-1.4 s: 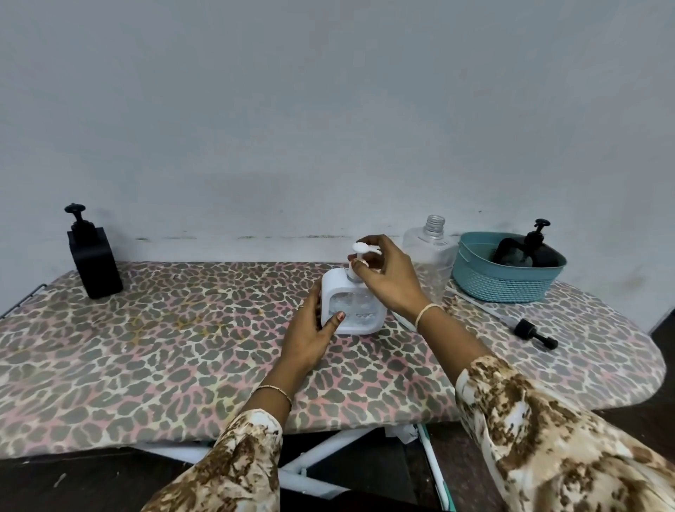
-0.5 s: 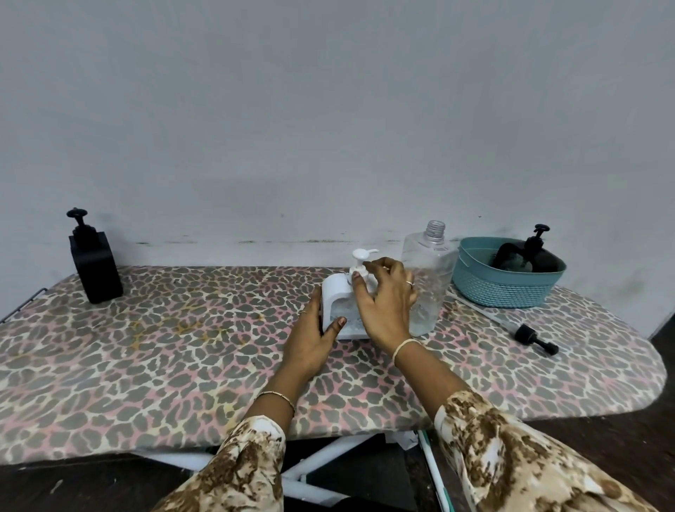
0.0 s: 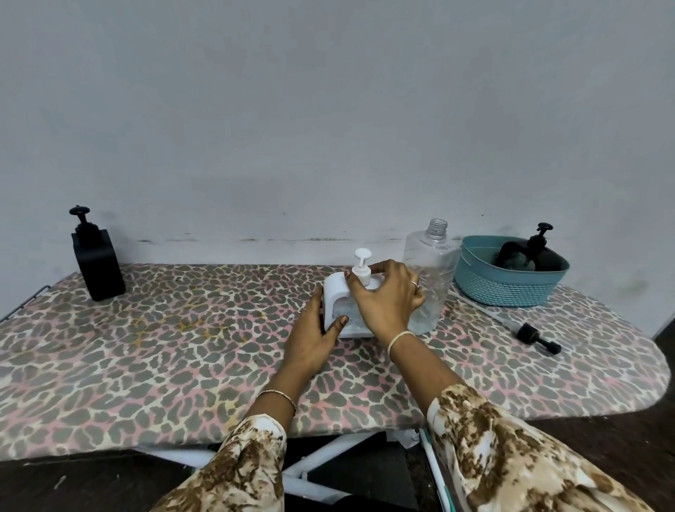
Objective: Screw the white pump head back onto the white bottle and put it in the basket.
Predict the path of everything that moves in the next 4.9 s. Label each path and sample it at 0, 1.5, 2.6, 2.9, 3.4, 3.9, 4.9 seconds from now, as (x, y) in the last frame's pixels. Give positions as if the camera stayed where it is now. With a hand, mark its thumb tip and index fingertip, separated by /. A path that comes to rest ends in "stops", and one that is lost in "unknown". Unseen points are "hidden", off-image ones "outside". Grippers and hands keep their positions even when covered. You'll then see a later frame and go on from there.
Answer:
white square dispenser bottle: (352, 306) (350, 308) (473, 314) (516, 278) (527, 236) (510, 260) (510, 262)
white pump head: (362, 265) (359, 266) (478, 254) (530, 222) (545, 195) (521, 234) (521, 238)
left hand: (349, 315)/(321, 283) (349, 320)/(325, 295) (449, 321)/(441, 305) (502, 290)/(488, 267) (517, 277)/(482, 249) (501, 282)/(469, 246) (501, 312)/(487, 278)
right hand: (352, 270)/(371, 269) (352, 269)/(365, 271) (479, 292)/(480, 269) (518, 252)/(532, 240) (525, 213)/(548, 206) (505, 241)/(526, 242) (518, 268)/(527, 270)

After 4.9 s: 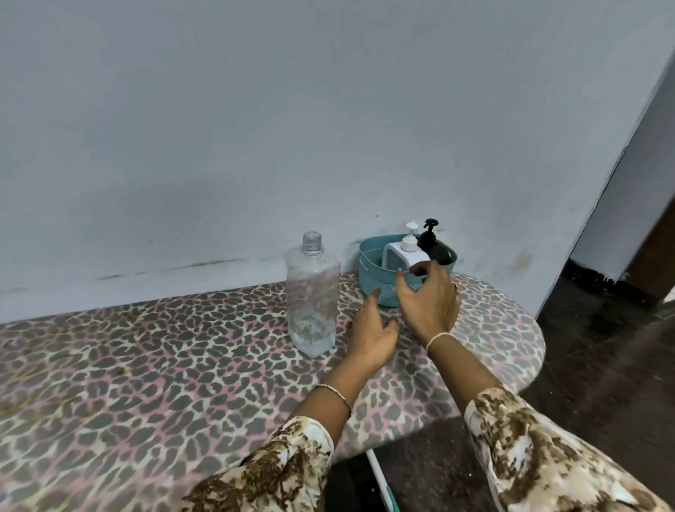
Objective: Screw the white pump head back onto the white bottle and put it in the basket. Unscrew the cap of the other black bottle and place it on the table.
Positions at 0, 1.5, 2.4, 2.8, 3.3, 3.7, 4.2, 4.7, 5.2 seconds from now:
black square dispenser bottle: hidden outside (65, 351) (173, 353) (186, 351) stops
black pump head: hidden outside (72, 293) (187, 299) (200, 297) (195, 301) (199, 301) (201, 300) (203, 298)
left hand: (392, 319)/(378, 284) outside (151, 341)/(122, 330) (234, 356)/(210, 341) (238, 365)/(218, 352) (235, 367)/(212, 345) stops
right hand: (402, 271)/(411, 271) (107, 344)/(111, 337) (140, 295)/(155, 271) (181, 309)/(206, 295) (195, 310)/(212, 300) (194, 320)/(223, 293) (193, 319)/(222, 284) (194, 317)/(213, 294) (195, 308)/(213, 297)

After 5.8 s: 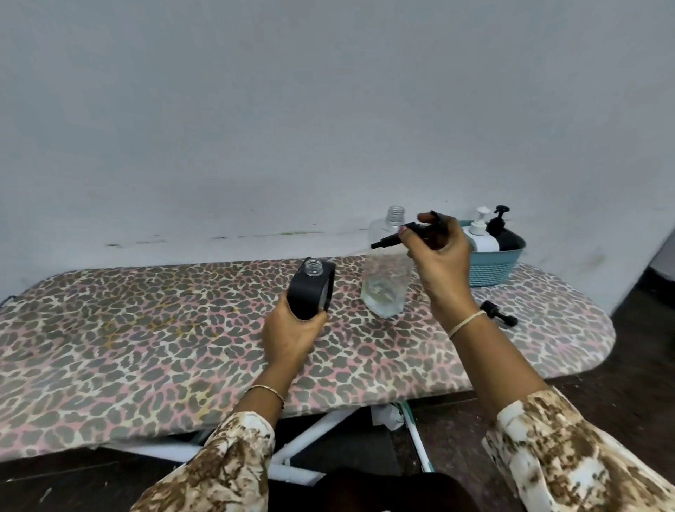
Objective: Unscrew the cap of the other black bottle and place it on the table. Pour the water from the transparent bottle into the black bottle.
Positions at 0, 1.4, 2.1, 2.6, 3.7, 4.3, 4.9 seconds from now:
black pump head: (413, 230) (446, 309) (446, 309) (446, 309) hidden hidden hidden
large transparent bottle: (387, 264) (388, 262) (374, 261) (380, 261) (378, 249) (378, 245) (378, 243)
right hand: (402, 228)/(419, 218) (365, 267)/(407, 242) (371, 278)/(364, 229) (385, 284)/(360, 236) (385, 260)/(353, 227) (385, 255)/(351, 224) (383, 254)/(350, 223)

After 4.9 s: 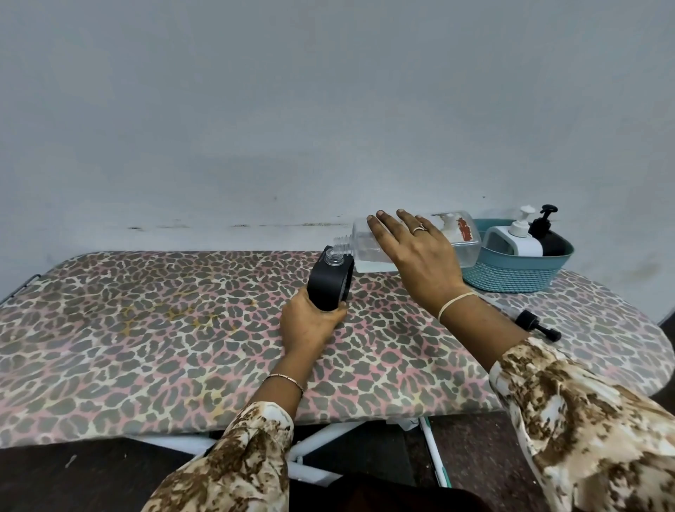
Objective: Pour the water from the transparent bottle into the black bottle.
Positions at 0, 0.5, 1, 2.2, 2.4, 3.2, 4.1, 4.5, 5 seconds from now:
large transparent bottle: (411, 242) (412, 242) (413, 242) (411, 239) (411, 239) (410, 236) (409, 234) (409, 231) (408, 227)
left hand: (346, 304)/(325, 293) (344, 309)/(326, 289) (341, 310)/(322, 289) (337, 311)/(322, 287) stops
right hand: (416, 254)/(381, 218) (414, 255)/(383, 220) (414, 251)/(382, 219) (412, 246)/(382, 217) (412, 247)/(381, 216) (410, 242)/(379, 215) (409, 239)/(378, 213) (407, 230)/(377, 213) (406, 221)/(376, 211)

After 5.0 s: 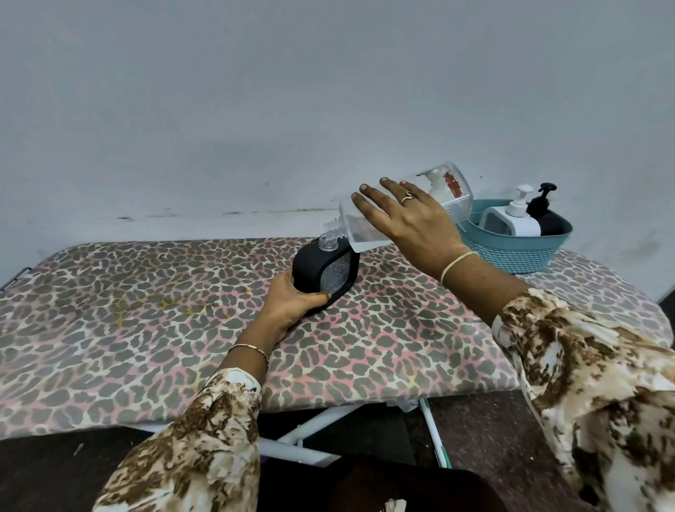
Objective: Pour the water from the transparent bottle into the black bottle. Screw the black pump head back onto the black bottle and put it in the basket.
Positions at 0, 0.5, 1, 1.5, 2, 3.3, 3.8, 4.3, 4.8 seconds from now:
black pump head: hidden hidden hidden (473, 298) (473, 298) (473, 298) (473, 298) (477, 300) (488, 295)
large transparent bottle: (401, 209) (399, 204) (395, 196) (390, 183) (384, 172) (392, 237) stops
left hand: (331, 300)/(316, 273) (331, 300)/(313, 274) (330, 299)/(315, 273) (331, 298)/(315, 273) (330, 298)/(314, 272) (334, 295)/(311, 271) (335, 292)/(303, 262) (327, 292)/(294, 269) (317, 291)/(294, 264)
right hand: (399, 202)/(368, 193) (394, 203)/(362, 189) (387, 200)/(356, 186) (380, 192)/(345, 181) (375, 180)/(339, 178) (374, 243)/(408, 222) (370, 263)/(413, 231) (468, 308)/(510, 289) (473, 299)/(488, 290)

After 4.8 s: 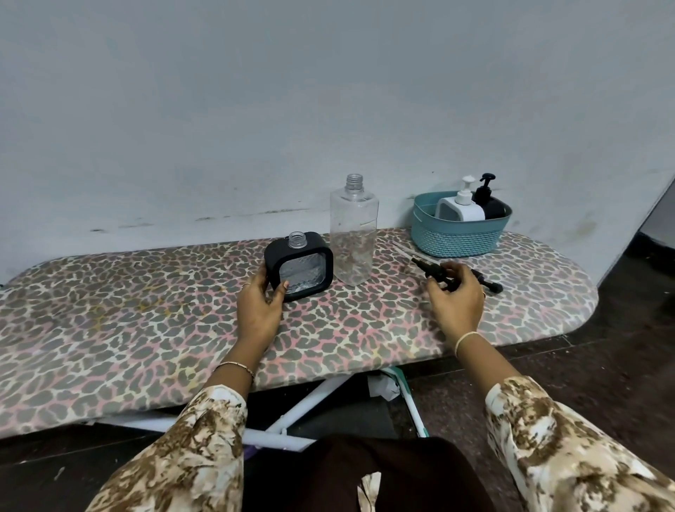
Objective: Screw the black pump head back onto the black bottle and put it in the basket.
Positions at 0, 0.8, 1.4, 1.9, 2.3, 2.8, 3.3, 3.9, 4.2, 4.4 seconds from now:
black pump head: (437, 272) (350, 203) (297, 205) (298, 226) stops
left hand: (287, 283)/(265, 260) (283, 284)/(266, 259) (287, 282)/(264, 257) (289, 275)/(263, 243) (289, 275)/(263, 244) stops
right hand: (427, 278)/(439, 269) (345, 203)/(354, 201) (295, 210)/(302, 195) (293, 242)/(303, 228) (278, 232)/(305, 226) (295, 236)/(307, 226) (292, 234)/(301, 217) (293, 233)/(311, 230) stops

